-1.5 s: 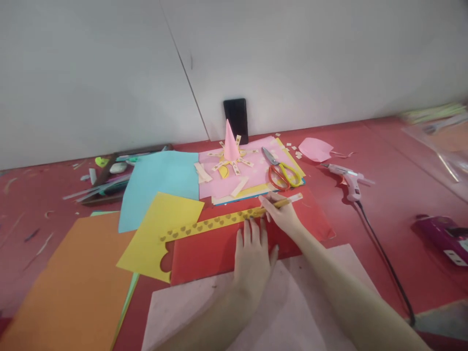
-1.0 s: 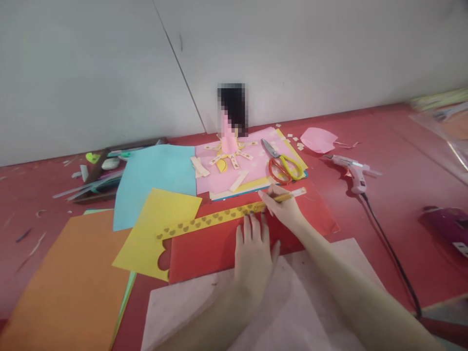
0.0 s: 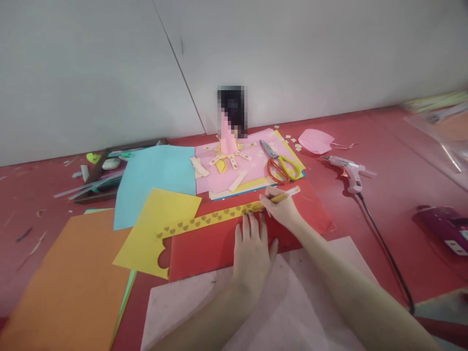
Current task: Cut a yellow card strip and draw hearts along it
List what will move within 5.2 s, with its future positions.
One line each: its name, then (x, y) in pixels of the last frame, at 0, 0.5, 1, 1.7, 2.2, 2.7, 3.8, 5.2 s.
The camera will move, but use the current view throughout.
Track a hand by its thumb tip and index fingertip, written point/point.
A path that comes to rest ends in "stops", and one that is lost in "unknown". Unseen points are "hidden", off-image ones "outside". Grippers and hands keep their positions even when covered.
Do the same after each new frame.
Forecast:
yellow pen with white cap: (279, 198) (279, 198) (281, 197) (281, 198) (279, 198) (291, 194) (288, 194) (286, 193)
right hand: (260, 196)/(271, 205) (261, 196)/(271, 204) (262, 194)/(272, 204) (262, 196)/(272, 205) (260, 196)/(271, 205) (271, 185)/(278, 198) (268, 186)/(274, 198) (266, 186)/(271, 198)

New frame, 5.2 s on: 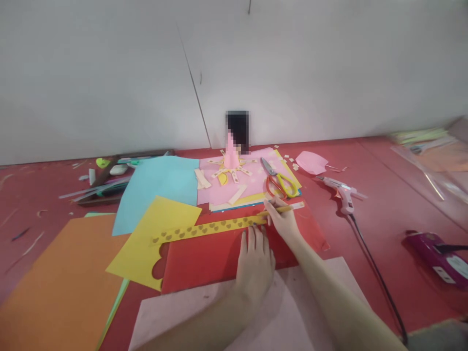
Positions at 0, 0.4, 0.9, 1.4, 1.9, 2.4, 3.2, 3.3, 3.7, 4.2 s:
right hand: (266, 201)/(271, 213) (264, 202)/(271, 216) (262, 205)/(272, 216) (262, 206)/(272, 217) (259, 208)/(269, 217) (261, 208)/(269, 217) stops

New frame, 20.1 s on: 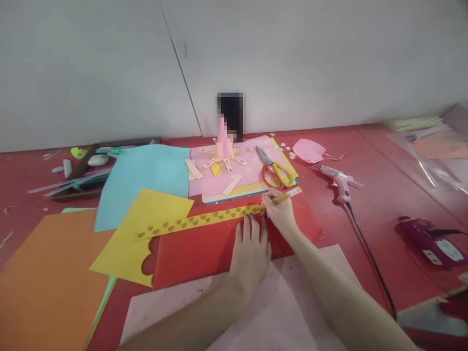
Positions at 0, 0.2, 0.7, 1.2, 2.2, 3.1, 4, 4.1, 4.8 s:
yellow card strip with hearts: (201, 219) (201, 219) (201, 219) (201, 219) (201, 219) (206, 225) (236, 190) stops
yellow pen with white cap: (282, 198) (280, 199) (283, 199) (280, 198) (287, 205) (276, 216) (298, 194) (299, 193) (303, 191)
left hand: (266, 241)/(263, 220) (267, 241)/(263, 220) (266, 241)/(263, 219) (266, 240)/(262, 220) (267, 240)/(263, 219) (261, 236)/(261, 220) (244, 227)/(247, 225) (236, 220)/(237, 218) (181, 198)/(196, 199)
right hand: (264, 197)/(270, 205) (263, 198)/(270, 206) (264, 192)/(270, 204) (261, 196)/(269, 207) (273, 194)/(269, 193) (258, 208)/(260, 201) (282, 187)/(287, 183) (283, 187)/(288, 182) (283, 186)/(289, 179)

